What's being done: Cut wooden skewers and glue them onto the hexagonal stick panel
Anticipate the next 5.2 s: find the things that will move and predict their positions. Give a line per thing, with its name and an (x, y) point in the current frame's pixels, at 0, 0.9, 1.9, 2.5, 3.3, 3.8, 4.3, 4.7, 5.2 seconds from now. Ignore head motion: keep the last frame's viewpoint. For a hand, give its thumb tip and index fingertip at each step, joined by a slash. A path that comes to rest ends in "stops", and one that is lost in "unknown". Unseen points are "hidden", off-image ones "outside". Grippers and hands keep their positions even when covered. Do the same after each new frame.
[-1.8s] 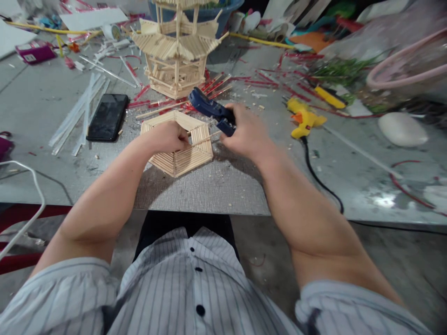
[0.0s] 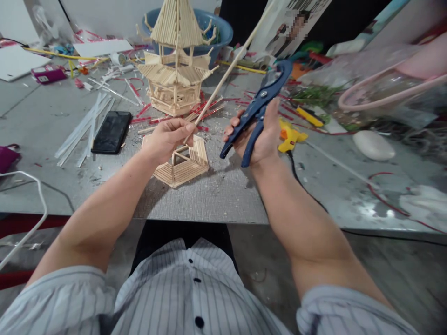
blue pipe cutter: (261, 102) (243, 101) (239, 108) (273, 119) (285, 108) (302, 106) (297, 105) (296, 103) (295, 102)
long wooden skewer: (229, 71) (215, 60) (224, 63) (218, 120) (212, 138) (210, 147) stops
left hand: (195, 125)/(192, 133) (187, 116)/(188, 129) (186, 122)/(186, 128) (188, 145)/(185, 149) (184, 160)/(181, 162) stops
right hand: (270, 99)/(237, 117) (242, 106)/(239, 122) (242, 125)/(241, 121) (264, 118)/(264, 121) (259, 121)/(264, 115) (269, 117)/(275, 114) (260, 117)/(263, 116) (258, 119)/(260, 119) (255, 120)/(259, 112)

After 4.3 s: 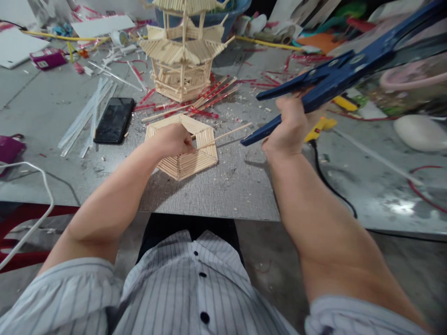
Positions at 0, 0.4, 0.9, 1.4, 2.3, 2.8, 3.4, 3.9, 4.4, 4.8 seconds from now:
blue pipe cutter: (335, 79) (334, 77) (332, 75) (277, 96) (219, 119) (216, 120) stops
long wooden skewer: (222, 136) (222, 136) (222, 136) (218, 45) (270, 46) (266, 52) (265, 56) (262, 55) (261, 53) (262, 48)
left hand: (191, 152)/(189, 153) (191, 152)/(187, 154) (192, 151)/(187, 154) (187, 111)/(185, 122) (201, 119)/(202, 124) (194, 122)/(198, 124) (197, 122)/(193, 130) (196, 122)/(192, 130) (194, 122)/(193, 129) (197, 120)/(194, 127)

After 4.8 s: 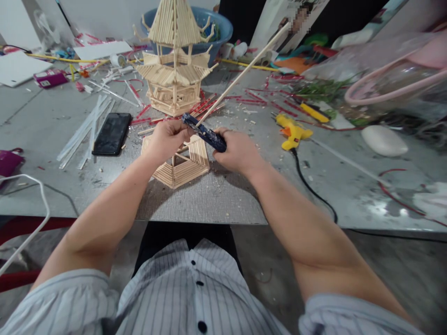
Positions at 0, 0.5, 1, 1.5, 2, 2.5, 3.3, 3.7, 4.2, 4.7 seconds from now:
blue pipe cutter: (205, 132) (204, 130) (210, 128) (225, 137) (224, 137) (236, 133) (245, 127) stops
long wooden skewer: (242, 74) (231, 77) (216, 94) (236, 100) stops
short wooden skewer piece: hidden hidden hidden (183, 133) (183, 135) hidden hidden hidden hidden (187, 155)
left hand: (189, 133)/(187, 140) (189, 132)/(189, 140) (187, 131)/(189, 136) (180, 135)/(184, 137) (180, 137)/(184, 140) (182, 138)/(185, 141) (204, 131)/(199, 130) (203, 132)/(203, 126) (204, 117)/(205, 114) (190, 157)/(186, 160)
right hand: (214, 152)/(208, 138) (211, 149)/(209, 141) (213, 145)/(215, 146) (219, 147)/(221, 145) (217, 146)/(218, 145) (232, 136)/(227, 139) (243, 128)/(226, 133) (242, 128)/(227, 133) (243, 128)/(230, 128) (244, 129)/(230, 130)

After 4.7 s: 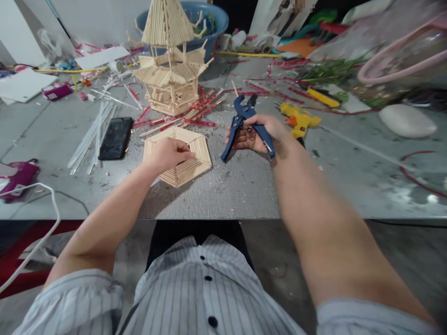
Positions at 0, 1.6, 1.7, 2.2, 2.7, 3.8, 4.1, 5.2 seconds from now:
blue pipe cutter: (244, 121) hidden (250, 101) (226, 131) stops
hexagonal stick panel: (177, 154) (177, 154) (177, 154) (177, 154) (177, 154) (177, 154) (177, 160) (174, 166)
short wooden skewer piece: (189, 154) (186, 151) (186, 151) (188, 152) (187, 153) (189, 152) (188, 152) (164, 124)
left hand: (192, 156)/(188, 159) (182, 157)/(184, 157) (183, 158)/(184, 159) (187, 162)/(187, 163) (188, 166)/(187, 166) (188, 165)/(186, 166) (187, 165)/(187, 167) (165, 128)/(165, 135)

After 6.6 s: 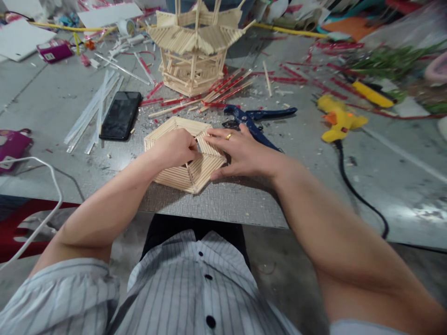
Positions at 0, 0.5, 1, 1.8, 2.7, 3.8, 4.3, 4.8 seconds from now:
hexagonal stick panel: (186, 154) (186, 154) (184, 154) (183, 148) (191, 141) (191, 144) stops
short wooden skewer piece: (198, 138) (199, 138) (196, 138) (198, 147) (199, 137) (203, 140) stops
left hand: (197, 156)/(193, 161) (198, 155)/(194, 158) (196, 155)/(190, 162) (192, 151)/(190, 157) (190, 149)/(192, 151) (199, 152)/(196, 156) stops
right hand: (208, 177)/(198, 144) (209, 177)/(198, 144) (209, 177)/(200, 141) (213, 163)/(206, 143) (219, 169)/(201, 150) (220, 163)/(202, 144) (221, 163)/(202, 144) (228, 140)/(215, 133)

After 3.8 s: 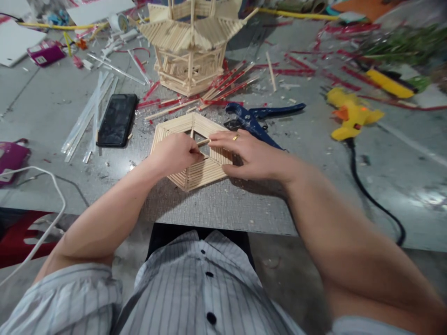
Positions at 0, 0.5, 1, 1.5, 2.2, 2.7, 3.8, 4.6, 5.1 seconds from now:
blue pipe cutter: (254, 118) (254, 118) (254, 118) (254, 116) (252, 118) (253, 125) (315, 75) (228, 122) (228, 125)
short wooden skewer piece: (203, 143) (203, 142) (203, 142) (203, 142) (202, 142) (201, 142) (196, 113) (208, 118) (210, 121)
left hand: (200, 156)/(197, 160) (201, 156)/(195, 160) (200, 156)/(196, 159) (198, 157)/(194, 159) (198, 137)/(198, 141) (200, 139)/(200, 129) (190, 117)/(184, 115) (205, 126)/(209, 122) (206, 126)/(205, 130)
right hand: (223, 167)/(203, 148) (223, 167)/(202, 148) (230, 143)/(216, 135) (242, 134)/(232, 125) (247, 135)/(252, 115) (240, 136)/(259, 116) (295, 98)/(270, 75) (226, 147)/(222, 104) (229, 149)/(222, 109)

